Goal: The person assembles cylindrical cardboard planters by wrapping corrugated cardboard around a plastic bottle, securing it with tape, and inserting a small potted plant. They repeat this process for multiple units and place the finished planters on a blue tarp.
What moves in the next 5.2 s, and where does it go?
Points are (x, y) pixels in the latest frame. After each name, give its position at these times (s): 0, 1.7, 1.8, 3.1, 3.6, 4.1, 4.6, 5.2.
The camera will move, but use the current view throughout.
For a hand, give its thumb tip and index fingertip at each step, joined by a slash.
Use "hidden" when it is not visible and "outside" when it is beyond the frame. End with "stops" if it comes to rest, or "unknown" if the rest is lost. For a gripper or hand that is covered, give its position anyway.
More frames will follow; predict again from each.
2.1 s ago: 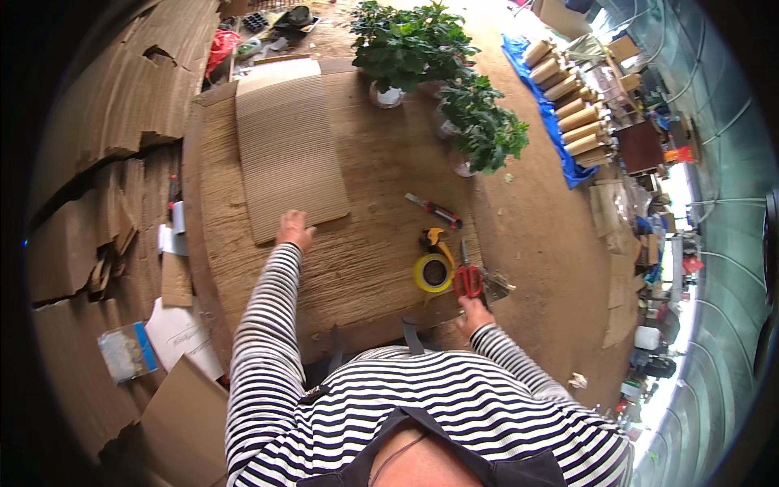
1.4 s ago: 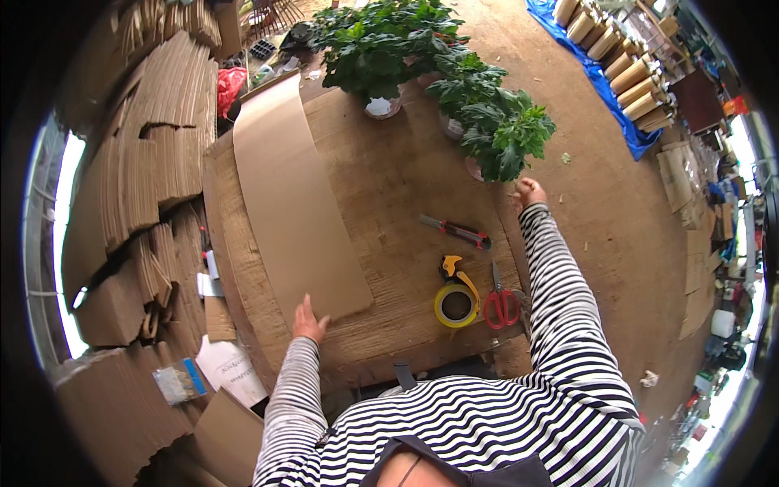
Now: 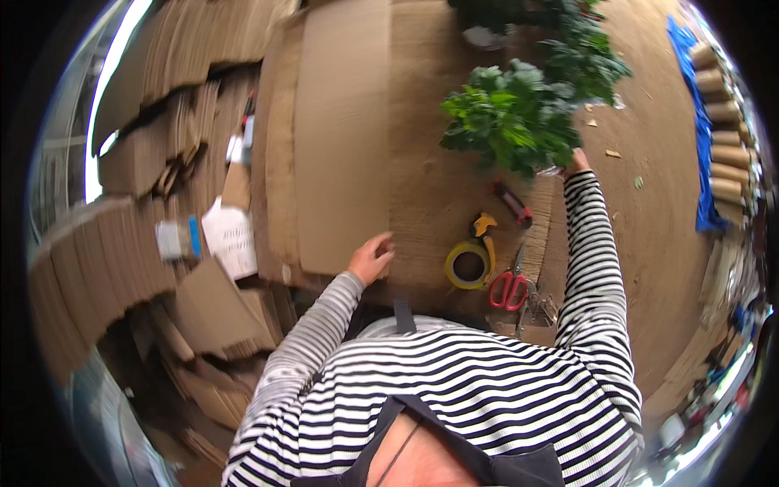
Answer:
corrugated cardboard sheet: (344, 140) (344, 140) (344, 140) (344, 140) (344, 140) (364, 159) (356, 154) (364, 169)
leafy plant in plastic-wrapped pot: (517, 125) (303, 260) (302, 260) (300, 268) (336, 242) (322, 261) (318, 258) (317, 256)
small white paper slip: hidden (451, 214) (401, 217) stops
left hand: (394, 253)/(390, 232) (362, 290)/(378, 280) (384, 313)/(405, 299) (290, 246)/(304, 227) (394, 271)/(394, 256) (398, 263)/(400, 243) (397, 263)/(392, 259) (395, 257)/(402, 251)
right hand: (555, 141)/(555, 131) (382, 250)/(390, 206) (379, 247)/(388, 205) (398, 230)/(421, 207) (399, 221)/(417, 193) (387, 245)/(403, 204) (395, 252)/(401, 205) (390, 249)/(400, 204)

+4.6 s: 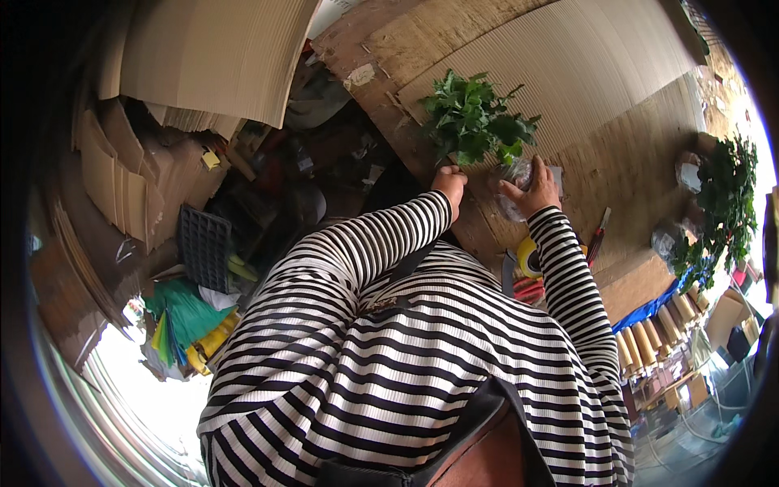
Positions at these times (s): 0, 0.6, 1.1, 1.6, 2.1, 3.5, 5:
corrugated cardboard sheet: (554, 79) (542, 94) (535, 98) (534, 93) (540, 89) (533, 89) (547, 79)
leafy plant in plastic-wrapped pot: (493, 142) (487, 139) (474, 152) (476, 145) (479, 143) (486, 151) (520, 131)
small white paper slip: (554, 180) (554, 180) (554, 180) (554, 180) (554, 180) (554, 180) (538, 181)
left hand: (464, 177)/(460, 168) (476, 176)/(482, 175) (467, 183)/(475, 184) (470, 187)/(473, 193) (468, 202)/(477, 185) (448, 131)/(478, 116) (504, 156)/(533, 142)
right hand: (501, 185)/(538, 156) (501, 178)/(534, 151) (471, 213)/(510, 180) (482, 200)/(513, 175) (486, 201)/(527, 171) (485, 203)/(526, 164) (543, 180)/(549, 176)

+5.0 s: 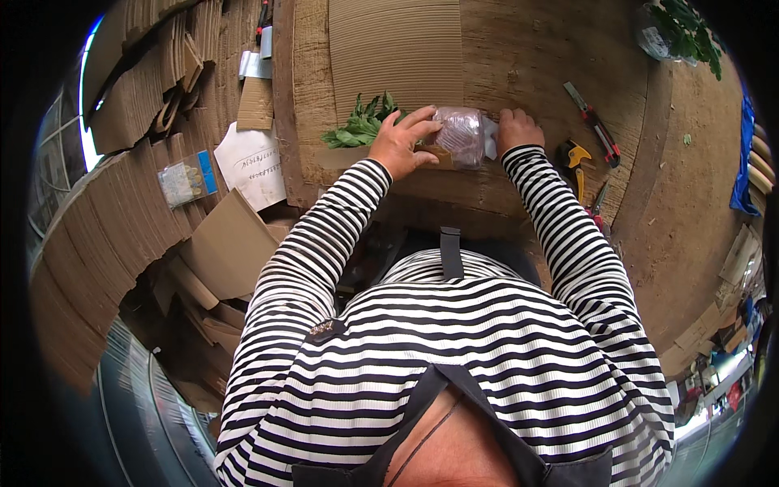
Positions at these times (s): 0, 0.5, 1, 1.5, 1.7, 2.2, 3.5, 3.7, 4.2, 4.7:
corrugated cardboard sheet: (396, 73) (399, 76) (396, 78) (401, 74) (403, 71) (408, 58) (404, 40) (403, 40) (401, 40) (396, 31)
leafy plant in plastic-wrapped pot: (420, 131) (416, 140) (407, 130) (406, 120) (407, 112) (424, 98) (410, 81) (419, 78) (445, 70) (472, 63)
small white paper slip: (491, 138) (492, 145) (555, 119) stops
left hand: (433, 159)/(438, 126) (431, 172)/(438, 141) (436, 157)/(439, 124) (448, 139)/(441, 130) (454, 129)/(447, 122) (449, 102)/(438, 83) (437, 107)/(434, 62) (403, 77)/(396, 61) (452, 99)/(456, 51) (445, 91)/(448, 54)
right hand: (502, 127)/(506, 118) (498, 118)/(492, 113) (469, 170)/(453, 110) (477, 155)/(459, 98) (477, 150)/(461, 96) (478, 142)/(464, 98) (477, 117)/(466, 60) (472, 115)/(466, 56) (465, 103)/(470, 47) (471, 98)/(461, 50)

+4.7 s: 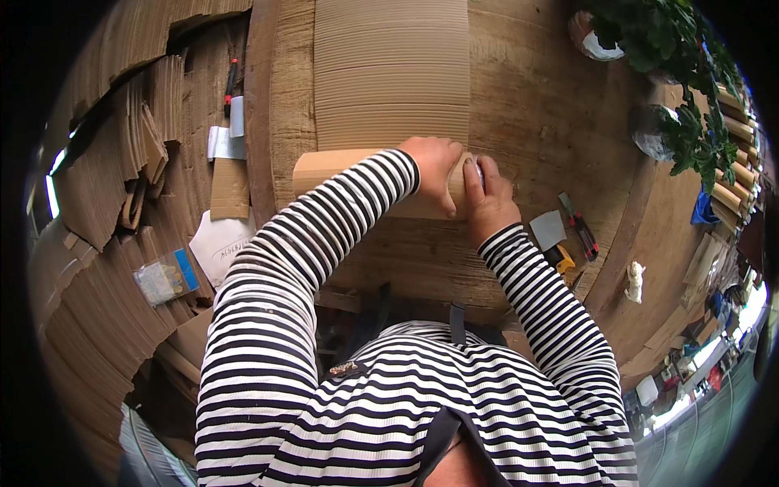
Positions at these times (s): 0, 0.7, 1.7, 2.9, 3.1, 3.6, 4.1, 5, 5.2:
corrugated cardboard sheet: (389, 122) (391, 102) (400, 124) (392, 172) (392, 170) (398, 150) (397, 146) (399, 110) (392, 104)
leafy plant in plastic-wrapped pot: (475, 174) (484, 166) (484, 180) (474, 221) (472, 219) (479, 215) (486, 212) (489, 175) (484, 148)
left hand: (446, 208)/(448, 159) (442, 177)/(453, 105) (436, 203)/(460, 134) (437, 258)/(458, 202) (439, 259)/(454, 204) (420, 231)/(425, 173) (418, 220)/(424, 150) (447, 184)/(461, 118) (438, 171)/(453, 102)
right hand: (469, 210)/(465, 162) (460, 167)/(470, 122) (476, 223)/(491, 148) (462, 247)/(454, 215) (461, 243)/(454, 216) (469, 239)/(474, 168) (468, 223)/(466, 162) (465, 179)/(463, 125) (466, 160)/(492, 97)

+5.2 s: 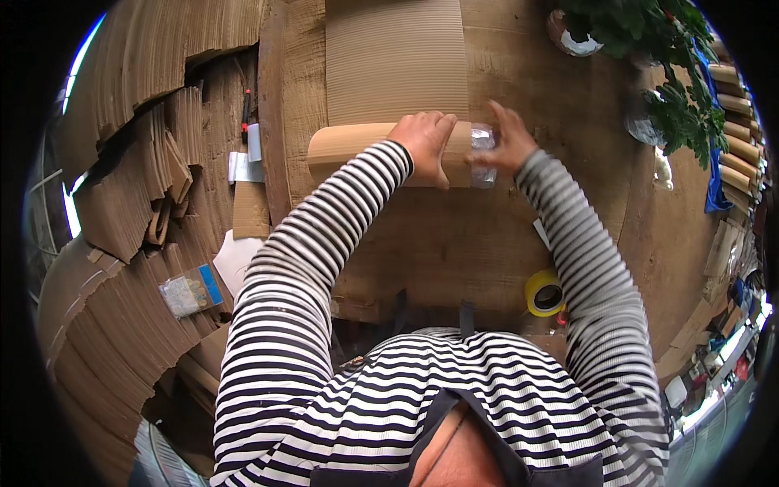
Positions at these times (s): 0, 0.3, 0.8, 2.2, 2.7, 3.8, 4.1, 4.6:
corrugated cardboard sheet: (396, 122) (397, 104) (399, 178) (423, 129) (428, 114) (374, 194) (384, 181) (391, 212)
leafy plant in plastic-wrapped pot: (483, 156) (484, 139) (493, 195) hidden hidden (461, 186) (455, 179) (467, 236)
left hand: (443, 181)/(451, 116) (443, 165)/(452, 115) (458, 237)/(461, 183) (492, 157)/(489, 146) (502, 136)/(501, 124) (434, 234)/(410, 174) (426, 231)/(410, 172) (420, 261)/(427, 203)
right hand: (468, 168)/(488, 107) (463, 174)/(494, 114) (474, 227)/(463, 188) (521, 199)/(491, 132) (517, 192)/(487, 128) (480, 182)/(489, 132) (441, 210)/(456, 166) (576, 223)/(590, 202)

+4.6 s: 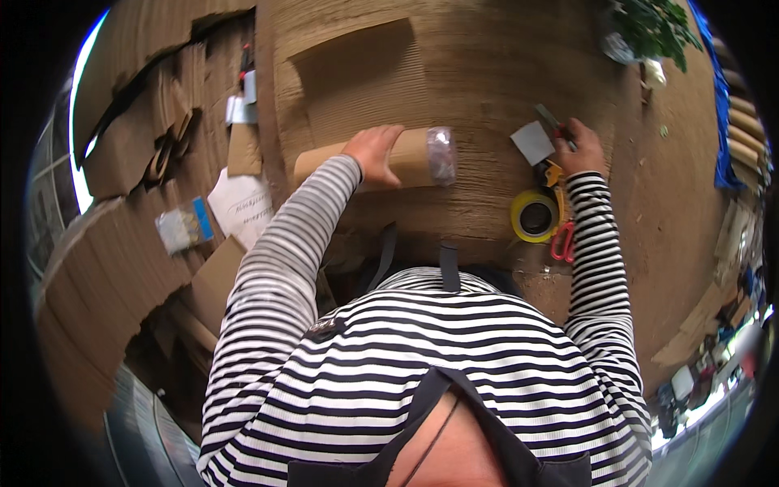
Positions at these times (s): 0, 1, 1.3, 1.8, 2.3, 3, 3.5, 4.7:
corrugated cardboard sheet: (365, 134) (404, 119) (418, 106) (409, 122) (377, 146) (373, 146) (365, 158) (378, 172)
leafy plant in plastic-wrapped pot: (442, 156) (414, 135) (408, 131) (428, 142) (457, 159) (462, 163) (464, 183) (459, 171)
red and black utility knife: (559, 129) hidden hidden hidden (536, 117) (386, 128) (305, 170) (456, 126)
left hand: (396, 182)/(400, 126) (458, 134)/(453, 125) (478, 118)/(478, 109) (460, 136)/(457, 130) (423, 187)/(414, 140) (431, 182)/(421, 146) (434, 173)/(425, 148) (420, 179)/(417, 153)
right hand: (555, 138)/(568, 118) (473, 176)/(452, 116) (458, 168)/(447, 127) (459, 172)/(450, 128) (540, 128)/(543, 104) (435, 125)/(415, 104) (352, 144)/(336, 143) (451, 107)/(461, 97)

